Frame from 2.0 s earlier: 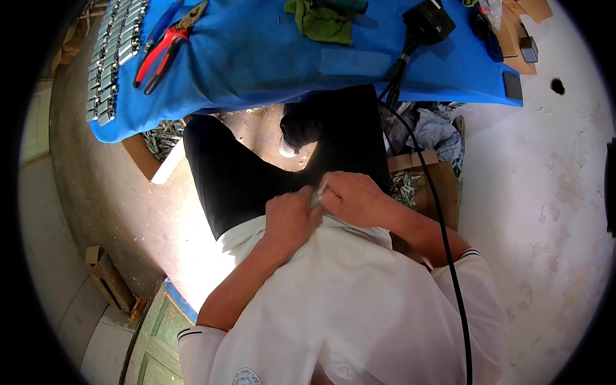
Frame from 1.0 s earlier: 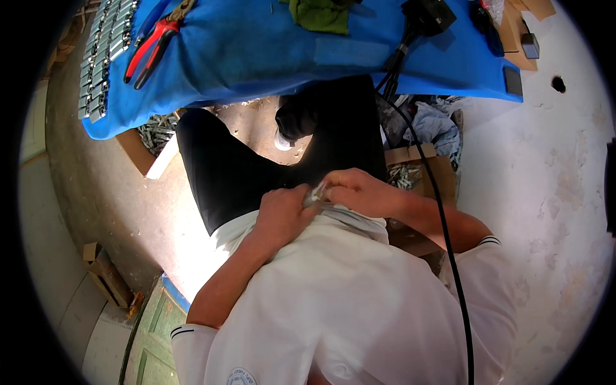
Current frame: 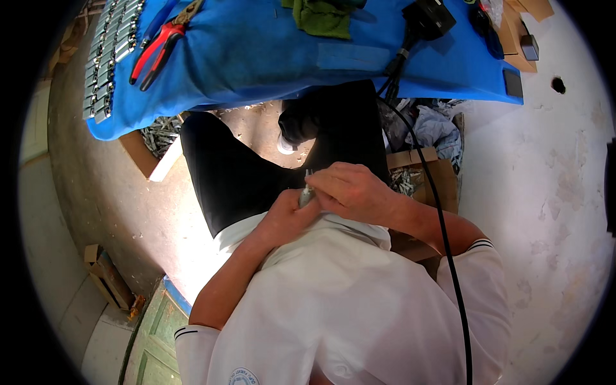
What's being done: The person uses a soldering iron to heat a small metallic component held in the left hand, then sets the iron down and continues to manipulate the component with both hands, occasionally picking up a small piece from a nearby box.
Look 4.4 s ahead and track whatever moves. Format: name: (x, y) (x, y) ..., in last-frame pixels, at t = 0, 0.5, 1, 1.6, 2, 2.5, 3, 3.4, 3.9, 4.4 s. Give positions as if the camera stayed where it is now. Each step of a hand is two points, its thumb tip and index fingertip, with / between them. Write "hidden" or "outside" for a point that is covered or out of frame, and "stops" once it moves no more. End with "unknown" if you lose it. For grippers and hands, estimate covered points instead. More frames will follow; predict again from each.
small silver metal component with wire prongs: (306, 194) (308, 196) (302, 193) (300, 191) (301, 190) (304, 191) (304, 194) (307, 198) (312, 204) (315, 206)
left hand: (323, 198)/(313, 216) (327, 199)/(312, 219) (321, 201)/(300, 221) (311, 196)/(293, 218) (311, 195)/(295, 216) (322, 201)/(300, 219) (316, 199)/(299, 221) (318, 204)/(300, 227) (325, 214)/(306, 233) (330, 214)/(312, 233)
right hand: (322, 192)/(313, 182) (325, 192)/(315, 186) (317, 187)/(309, 177) (316, 184)/(315, 179) (318, 184)/(315, 181) (324, 184)/(315, 177) (321, 189)/(316, 185) (322, 195)/(318, 191) (332, 198)/(323, 196) (332, 202)/(319, 190)

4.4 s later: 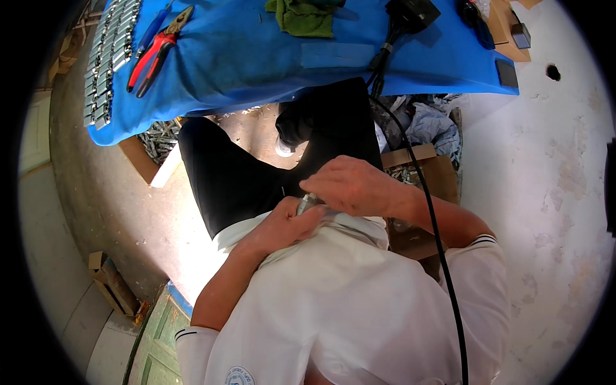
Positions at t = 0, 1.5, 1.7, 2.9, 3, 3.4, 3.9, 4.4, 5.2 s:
small silver metal component with wire prongs: (307, 203) (312, 204) (312, 205) (298, 198) (298, 198) (292, 197) (289, 195) (285, 194) (276, 189)
left hand: (322, 211)/(305, 231) (321, 214)/(301, 234) (321, 215)/(300, 234) (308, 203)/(293, 221) (305, 201)/(293, 221) (278, 175)/(289, 215) (279, 170)/(287, 209) (281, 172)/(281, 207) (270, 170)/(277, 202)
right hand: (324, 199)/(310, 187) (330, 199)/(321, 199) (329, 199)/(320, 200) (311, 190)/(309, 199) (310, 189)/(309, 198) (305, 183)/(307, 195) (302, 179)/(309, 194) (296, 176)/(305, 192) (285, 164)/(294, 187)

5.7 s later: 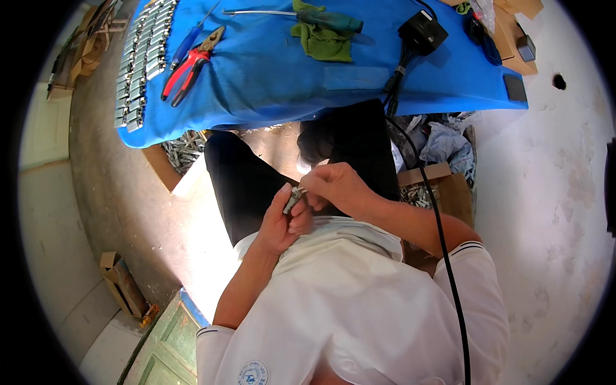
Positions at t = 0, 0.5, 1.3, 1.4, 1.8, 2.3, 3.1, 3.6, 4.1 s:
small silver metal component with wire prongs: (293, 200) (296, 200) (299, 197) (299, 199) (300, 197) (296, 195) (301, 177) (296, 181) (301, 189)
left hand: (284, 183)/(297, 210) (282, 182)/(299, 207) (287, 182)/(302, 207) (286, 183)/(303, 207) (287, 181)/(307, 199) (287, 178)/(306, 199) (295, 159)/(310, 180) (294, 162)/(295, 199) (290, 171)/(297, 210)
right hand: (303, 178)/(306, 195) (310, 195)/(300, 196) (308, 176)/(306, 188) (307, 173)/(305, 186) (304, 172)/(304, 183) (301, 167)/(304, 182) (312, 151)/(307, 164) (306, 156)/(298, 165) (308, 163)/(301, 172)

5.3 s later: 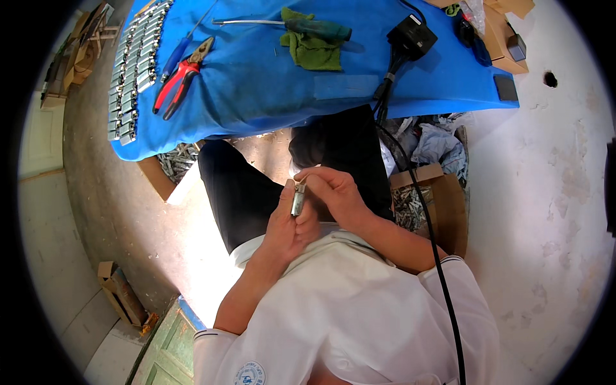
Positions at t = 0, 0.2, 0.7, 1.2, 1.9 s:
small silver metal component with wire prongs: (298, 199) (294, 197) (285, 179) (258, 137) (249, 136)
left hand: (283, 181)/(292, 221) (282, 178)/(291, 218) (270, 158)/(283, 202) (241, 120)/(260, 161) (233, 122)/(253, 158)
right hand: (312, 178)/(298, 181) (326, 178)/(313, 180) (444, 140)/(440, 138) (288, 35)/(287, 27) (177, 69)/(178, 69)

